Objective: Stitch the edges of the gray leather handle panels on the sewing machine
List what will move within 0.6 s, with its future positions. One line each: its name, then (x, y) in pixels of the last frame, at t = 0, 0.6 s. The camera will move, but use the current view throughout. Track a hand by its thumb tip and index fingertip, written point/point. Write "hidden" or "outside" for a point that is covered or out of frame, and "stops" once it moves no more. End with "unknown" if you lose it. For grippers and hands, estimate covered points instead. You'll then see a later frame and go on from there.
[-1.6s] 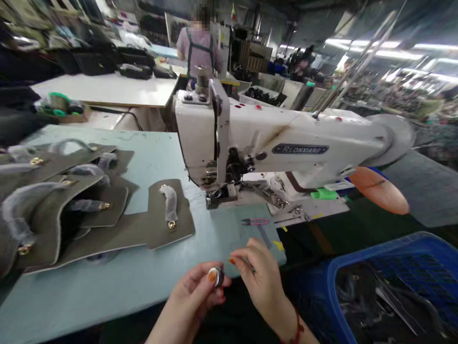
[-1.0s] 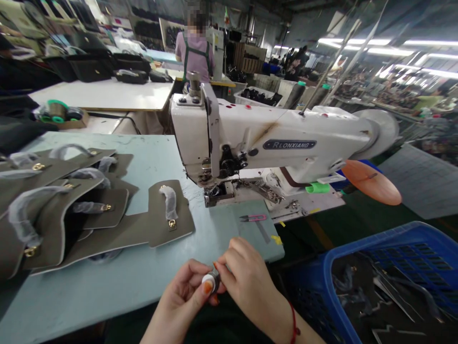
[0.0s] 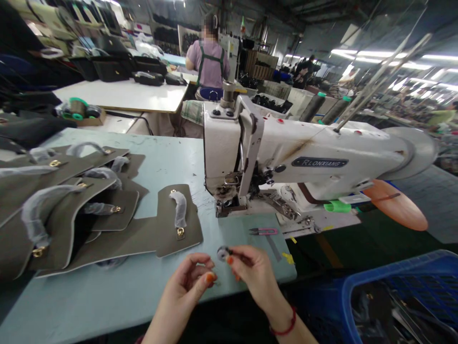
right hand: (228, 254)/(225, 253) (234, 206)/(232, 209)

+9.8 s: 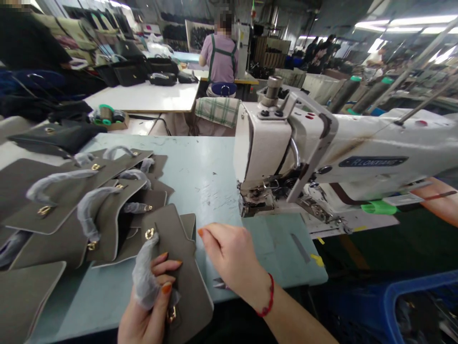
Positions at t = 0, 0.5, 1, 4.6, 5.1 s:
gray leather panel with wrapped handle: hidden (217, 272) (238, 277) hidden (221, 277)
pink thread snips: (222, 284) hidden hidden (257, 261) (281, 246)
right hand: (202, 229)/(206, 244) (233, 260)/(239, 276) (246, 274)/(261, 286) (254, 262)/(252, 262) (253, 251)/(245, 260)

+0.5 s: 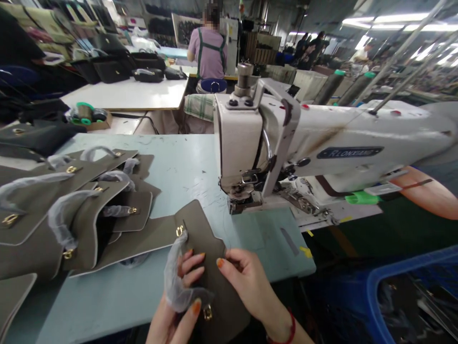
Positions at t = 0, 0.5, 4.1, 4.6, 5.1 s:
gray leather panel with wrapped handle: (203, 272) (223, 276) hidden (208, 276) (209, 265)
pink thread snips: hidden hidden (243, 258) (269, 241) (269, 241)
left hand: (192, 278)/(193, 272) (220, 262)/(224, 250) unknown
right hand: (217, 259)/(225, 275) (231, 272)/(244, 283) (240, 259)/(238, 259) (239, 248)/(232, 257) (230, 252)/(228, 266)

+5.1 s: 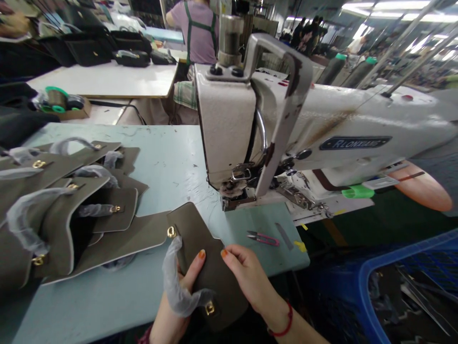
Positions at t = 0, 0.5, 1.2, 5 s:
gray leather panel with wrapped handle: (200, 266) (202, 273) (208, 262) (214, 216)
left hand: (205, 268)/(197, 251) (212, 287)/(198, 260) (213, 252)/(196, 236) (217, 204)/(206, 194)
right hand: (222, 251)/(221, 266) (226, 259)/(222, 245) (232, 270)/(219, 246) unknown

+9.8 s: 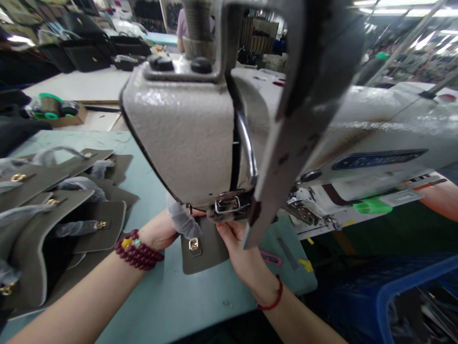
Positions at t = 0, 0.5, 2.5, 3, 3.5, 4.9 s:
gray leather panel with wrapped handle: (200, 234) (191, 238) (185, 222) (179, 221) (173, 220) (165, 233)
right hand: (216, 220)/(215, 237) (216, 236)/(209, 256) (218, 219)/(209, 238) (214, 227)/(207, 242) (218, 236)/(214, 252) unknown

